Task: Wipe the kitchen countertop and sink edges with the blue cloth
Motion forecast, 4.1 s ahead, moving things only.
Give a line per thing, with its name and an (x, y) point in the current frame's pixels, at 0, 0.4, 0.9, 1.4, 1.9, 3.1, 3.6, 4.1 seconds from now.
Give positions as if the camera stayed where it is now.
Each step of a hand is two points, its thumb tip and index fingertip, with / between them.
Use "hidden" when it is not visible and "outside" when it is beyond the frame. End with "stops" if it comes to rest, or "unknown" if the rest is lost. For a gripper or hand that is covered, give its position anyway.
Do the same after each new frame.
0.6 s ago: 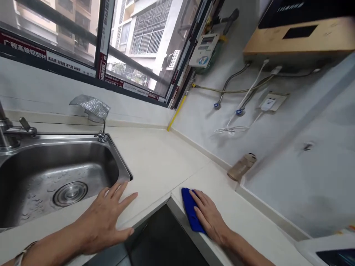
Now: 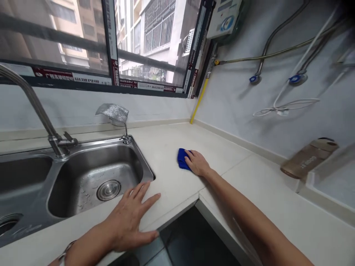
blue cloth: (184, 159) (244, 191) (197, 183) (87, 225) outside hidden hidden hidden
left hand: (154, 236)/(160, 196) outside/(118, 213) outside outside outside unknown
right hand: (186, 158)/(186, 152) (247, 195)/(245, 186) (202, 185)/(205, 176) (84, 226)/(99, 199) outside unknown

